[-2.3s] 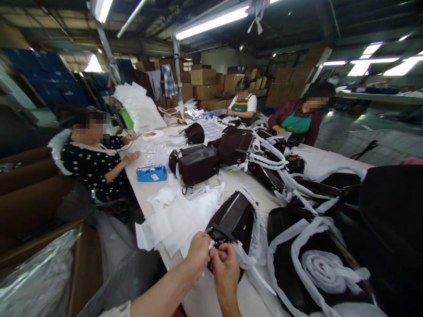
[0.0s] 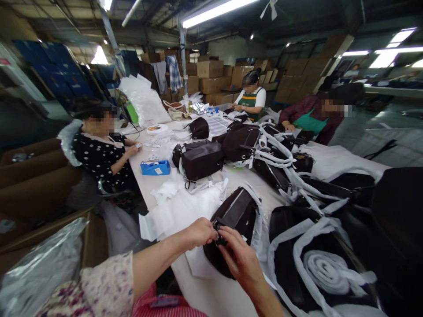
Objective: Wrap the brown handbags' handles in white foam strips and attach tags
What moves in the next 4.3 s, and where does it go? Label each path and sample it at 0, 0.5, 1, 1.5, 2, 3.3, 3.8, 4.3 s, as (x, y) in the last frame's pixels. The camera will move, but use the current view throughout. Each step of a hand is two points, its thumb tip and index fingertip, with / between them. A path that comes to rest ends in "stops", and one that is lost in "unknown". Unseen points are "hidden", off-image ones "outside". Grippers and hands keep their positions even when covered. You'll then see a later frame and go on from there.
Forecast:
dark brown handbag with foam-wrapped handles and leopard charm: (234, 224) (232, 225) (228, 224) (225, 223) (226, 222) (225, 221) (232, 223) (235, 223)
left hand: (217, 238)/(212, 240) (218, 240)/(214, 246) (217, 246)/(213, 248) (211, 246)/(216, 253) (211, 245)/(215, 251) (208, 232)/(211, 241) (209, 239)/(212, 241) (209, 240)/(213, 244)
right hand: (225, 244)/(218, 234) (219, 239)/(216, 239) (222, 242)/(214, 240) (215, 227)/(207, 230) (214, 233)/(213, 237) (219, 225)/(220, 231) (212, 220)/(212, 227) (211, 221)/(209, 226)

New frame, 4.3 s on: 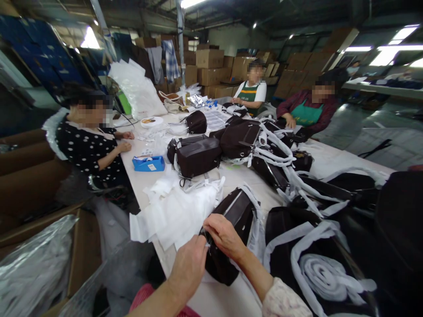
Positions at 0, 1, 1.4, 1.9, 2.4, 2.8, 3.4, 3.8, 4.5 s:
dark brown handbag with foam-wrapped handles and leopard charm: (231, 229) (236, 230) (236, 229) (236, 230) (233, 230) (232, 230) (226, 229) stops
left hand: (202, 247)/(207, 252) (210, 245)/(213, 249) (213, 240)/(213, 248) (219, 247)/(214, 255) (207, 248)/(209, 251) (206, 243)/(208, 250) (206, 236)/(205, 244) (204, 235)/(205, 244) (202, 240)/(203, 246)
right hand: (206, 227)/(204, 232) (219, 229)/(215, 233) (228, 241)/(224, 247) (224, 270)/(216, 267) (221, 263)/(212, 253) (209, 241)/(208, 237) (208, 245)/(207, 237) (207, 241)/(206, 236) (207, 240)/(202, 239)

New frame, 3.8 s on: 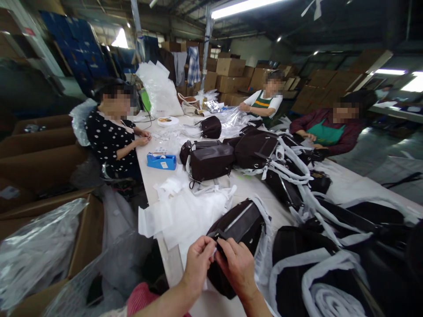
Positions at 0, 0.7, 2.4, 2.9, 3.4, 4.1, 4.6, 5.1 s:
dark brown handbag with foam-wrapped handles and leopard charm: (238, 238) (236, 237) (248, 241) (251, 231) (272, 255) (259, 228) (275, 238) (274, 251)
left hand: (217, 240)/(216, 249) (214, 245)/(214, 251) (221, 242)/(224, 238) (232, 209)/(231, 225) (260, 151)/(237, 168) (226, 244)/(230, 248) outside (343, 271)/(337, 260)

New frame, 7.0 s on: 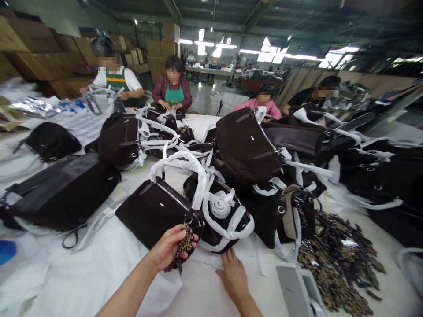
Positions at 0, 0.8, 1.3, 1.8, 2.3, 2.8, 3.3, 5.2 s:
dark brown handbag with foam-wrapped handles and leopard charm: (157, 216) (154, 225) (147, 226) (146, 224) (149, 223) (147, 225) (145, 225) (155, 222)
translucent white foam sheet: (213, 280) hidden hidden hidden (169, 287) (168, 290) (169, 292) (177, 285)
left hand: (188, 232)/(189, 229) (187, 240)/(186, 244) (183, 243)/(178, 244) (182, 243)/(180, 245) (181, 246)/(176, 247) (181, 247)/(177, 251) (180, 251)/(176, 256) (176, 240)/(180, 243)

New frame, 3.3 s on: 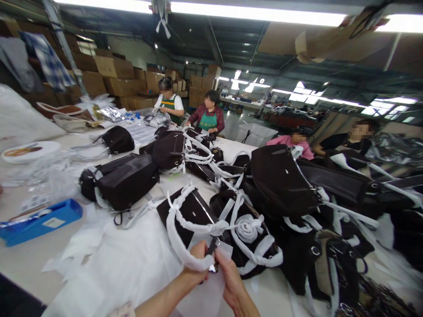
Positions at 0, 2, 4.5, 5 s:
left hand: (214, 252)/(210, 256) (211, 242)/(213, 246) unknown

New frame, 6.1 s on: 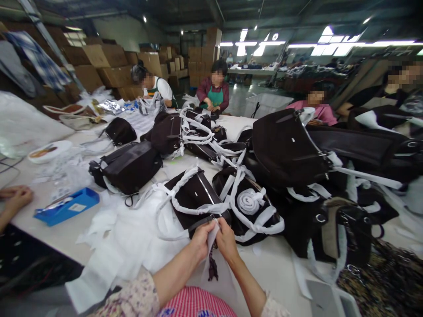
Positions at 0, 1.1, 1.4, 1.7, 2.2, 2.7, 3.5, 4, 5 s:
translucent white foam sheet: (213, 260) (212, 262) (210, 262) (213, 263) (209, 254) (214, 249) (212, 257) (215, 255) (204, 248)
left hand: (217, 221)/(216, 222) (217, 216)/(217, 222) (218, 216)/(219, 224) (218, 216)/(218, 222) (215, 229)/(218, 224) (218, 226)/(217, 219) (213, 215)/(218, 222) (220, 221)/(221, 220) (212, 212)/(213, 215)
right hand: (215, 223)/(213, 227) (215, 239)/(213, 238) (216, 238)/(216, 240) (220, 229)/(220, 239) (216, 226)/(214, 228) (219, 223)/(217, 225) (216, 219)/(220, 228) (216, 218)/(215, 223) (215, 211)/(214, 219)

